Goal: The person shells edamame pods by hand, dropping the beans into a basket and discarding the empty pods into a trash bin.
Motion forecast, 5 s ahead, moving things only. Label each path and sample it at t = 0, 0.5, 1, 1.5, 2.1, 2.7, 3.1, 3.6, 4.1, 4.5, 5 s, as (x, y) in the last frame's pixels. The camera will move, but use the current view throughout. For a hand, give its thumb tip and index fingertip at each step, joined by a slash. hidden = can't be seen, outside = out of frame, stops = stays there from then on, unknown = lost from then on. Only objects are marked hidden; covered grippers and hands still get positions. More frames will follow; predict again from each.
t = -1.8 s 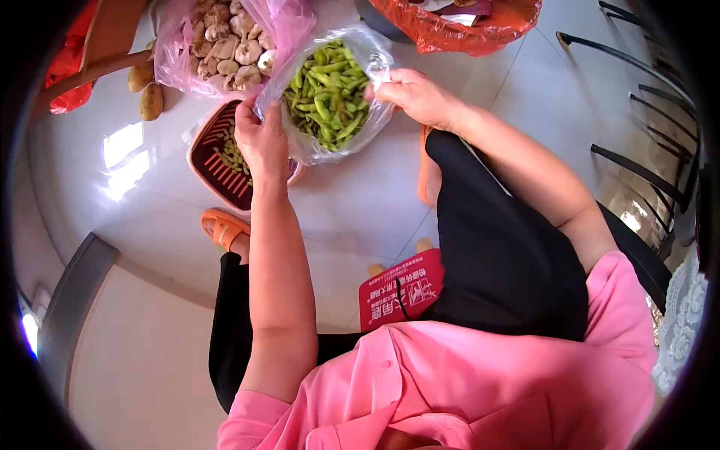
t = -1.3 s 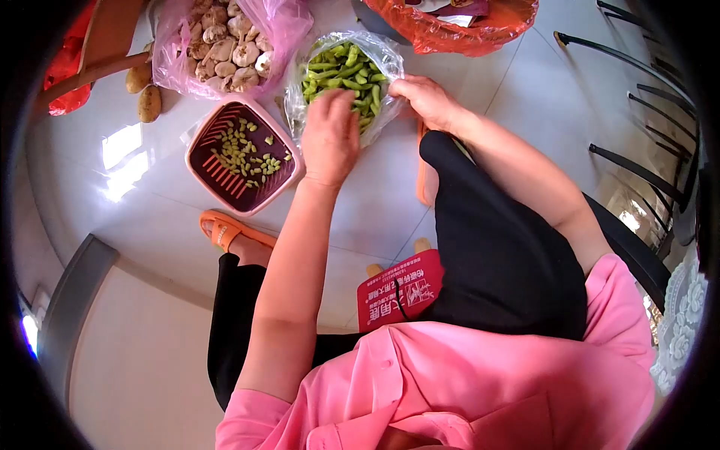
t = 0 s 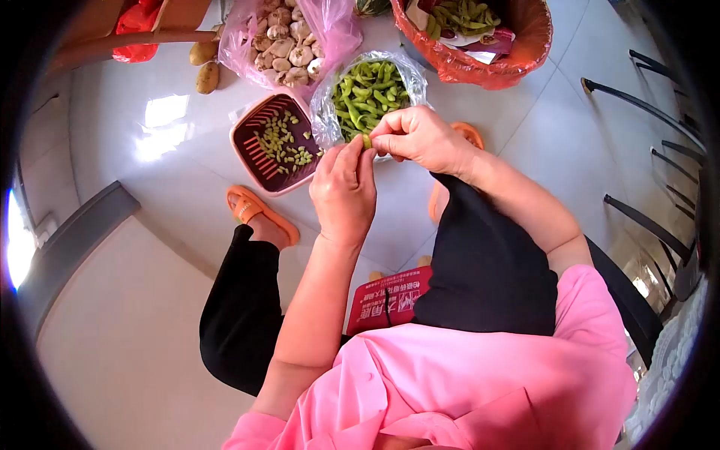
green edamame pod: (367, 141) (369, 138) (361, 132) (368, 129) (371, 139) (437, 58) hidden hidden hidden hidden hidden
green edamame pod: hidden hidden hidden hidden hidden hidden hidden hidden (367, 106) (355, 131) (365, 123)
left hand: (369, 151)/(361, 140) (369, 148)/(363, 136) (345, 131)/(357, 121) (372, 135)/(373, 128) (359, 130)/(368, 127) (349, 134)/(358, 128) (389, 240)/(403, 217) (370, 296)/(362, 267) (277, 144)/(285, 141) (354, 134)/(347, 120) (371, 137)/(364, 137)
right hand: (374, 140)/(371, 146) (374, 145)/(382, 144) (370, 115)/(367, 126) (373, 125)/(376, 129) (380, 127)/(380, 129) (453, 57)/(450, 49) (367, 112)/(364, 105) (360, 112)/(366, 101) (366, 107)/(364, 99) (353, 125)/(355, 125) (370, 126)/(373, 128)

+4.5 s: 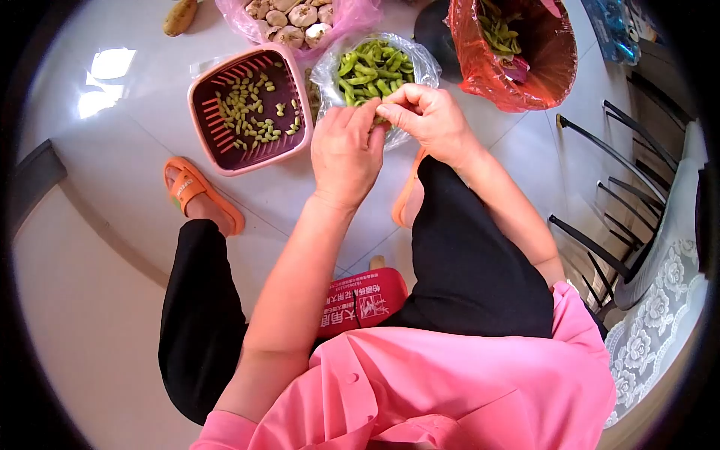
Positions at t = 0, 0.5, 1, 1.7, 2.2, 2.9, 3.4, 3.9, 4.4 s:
green edamame pod: (380, 117) (392, 110) (394, 111) (396, 118) (388, 120) (396, 116) (389, 119) (382, 131) (380, 140)
left hand: (378, 119)/(375, 102) (396, 128)/(386, 126) (397, 125)/(398, 117) (388, 113)/(394, 113) (376, 119)/(379, 118) (383, 118)/(385, 117) (381, 114)/(377, 117) (381, 116)/(382, 121) (370, 122)/(368, 124)
right hand: (383, 110)/(379, 109) (400, 116)/(400, 119) (401, 118)/(405, 123) (408, 116)/(408, 126) (401, 120)/(401, 111) (389, 121)/(394, 115) (412, 98)/(408, 103) (385, 138)/(397, 126) (379, 152)/(387, 130)

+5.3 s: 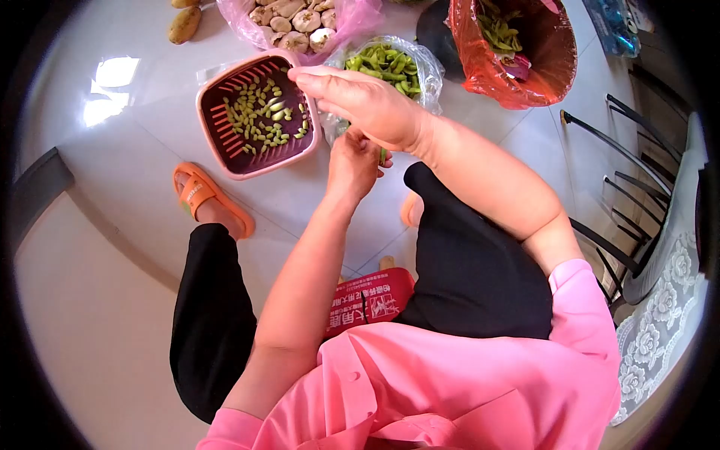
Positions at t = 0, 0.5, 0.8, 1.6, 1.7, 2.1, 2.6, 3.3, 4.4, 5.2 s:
green edamame pod: (382, 155) (454, 101) hidden hidden hidden hidden hidden hidden hidden hidden
green edamame pod: hidden hidden hidden (421, 122) (420, 122) (413, 120) (405, 115) (402, 123) (405, 136) (517, 38)
left hand: (378, 136)/(381, 140) (399, 93)/(405, 98) (380, 92)/(380, 77) (406, 135)/(404, 119) (410, 141)/(407, 119) (408, 135)/(398, 118) (403, 132)/(397, 114) (395, 118)/(400, 117) (401, 131)/(411, 123) (363, 110)/(349, 108)
right hand: (306, 83)/(292, 77) (460, 70)/(460, 73) (543, 56)/(538, 42) (417, 125)/(413, 131) (417, 120)/(412, 128) (411, 125)/(411, 129) (405, 126)/(412, 127) (405, 121)/(408, 127) (408, 133)/(418, 134) (549, 60)/(553, 44)

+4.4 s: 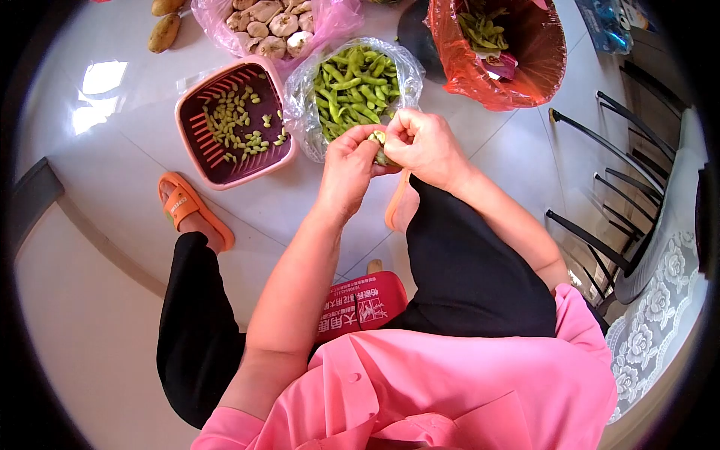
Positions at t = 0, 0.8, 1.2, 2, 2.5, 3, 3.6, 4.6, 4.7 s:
green edamame pod: (380, 146) (501, 37) hidden hidden hidden hidden hidden hidden hidden
green edamame pod: hidden hidden (364, 109) (381, 110) (380, 118) (388, 118) (391, 136) hidden hidden
left hand: (378, 139)/(389, 129) (340, 117)/(326, 115) (345, 120)/(343, 109) (384, 125)/(380, 105) (382, 134)/(368, 137) (389, 132)/(376, 136) (387, 117)/(384, 128) (324, 104)/(340, 106) (329, 107)/(343, 108)
right hand: (385, 141)/(396, 142) (535, 61)/(540, 43) (397, 111)/(391, 102) (392, 115)/(392, 116) (390, 127)/(395, 128) (392, 124)/(400, 129) (390, 125)/(395, 133) (503, 53)/(498, 48) (399, 92)/(402, 88)

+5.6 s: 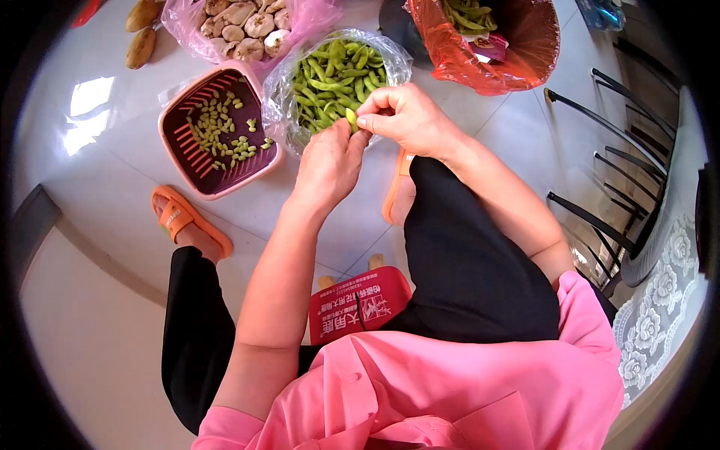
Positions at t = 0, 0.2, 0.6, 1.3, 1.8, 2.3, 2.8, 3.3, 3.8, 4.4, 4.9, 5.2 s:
green edamame pod: (352, 119) (354, 124) (359, 121) (368, 127) (354, 117) (360, 126) (360, 122) (492, 33) hidden hidden hidden hidden
green edamame pod: hidden hidden hidden hidden hidden hidden hidden hidden hidden (379, 122) (378, 137) (382, 138)
handful of shelled edamame beans: hidden hidden hidden hidden (338, 128) (341, 140) (343, 152) hidden hidden hidden hidden hidden
left hand: (362, 131)/(350, 137) (369, 136)/(354, 147) (371, 136)/(358, 144) (375, 134)/(367, 131) (359, 115)/(346, 112) (342, 112)/(353, 115) (347, 122)/(359, 120) (327, 85)/(329, 81) (331, 88)/(326, 85) (384, 134)/(374, 128) (379, 147)/(372, 147) (377, 134)/(381, 146)
right hand: (359, 120)/(361, 124) (364, 126)/(367, 131) (364, 127)/(371, 131) (376, 130)/(387, 132) (352, 138)/(358, 129) (365, 131)/(362, 129) (367, 128)/(366, 128) (506, 33)/(514, 13) (450, 67)/(445, 57) (385, 121)/(387, 124) (385, 138)/(390, 140) (388, 126)/(390, 132)

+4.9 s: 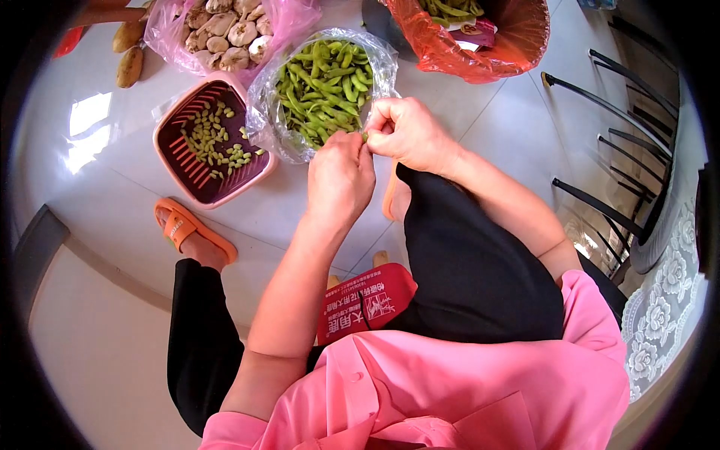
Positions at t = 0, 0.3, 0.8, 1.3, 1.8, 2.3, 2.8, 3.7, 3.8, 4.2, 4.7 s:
green edamame pod: (364, 136) (368, 137) (369, 132) (365, 130) (365, 131) (484, 12) hidden hidden hidden hidden hidden
handful of shelled edamame beans: hidden hidden (338, 138) (308, 139) (273, 142) (235, 146) (229, 158) hidden hidden hidden hidden
left hand: (366, 146)/(360, 146) (362, 134)/(368, 145) (361, 128)/(355, 129) (350, 126)/(353, 126) (361, 134)/(364, 137) (216, 119)/(231, 115) (191, 133)/(208, 122) (346, 134)/(331, 127) (348, 135)/(333, 130) (350, 138)/(337, 134) (337, 129)/(345, 119)
right hand: (372, 136)/(377, 138) (373, 124)/(376, 130) (375, 113)/(374, 126) (368, 137)/(369, 136) (368, 142)/(375, 138) (489, 24)/outside (296, 108)/(308, 102) (347, 125)/(352, 129) (350, 125)/(355, 131) (351, 133)/(358, 133) (357, 118)/(363, 128)

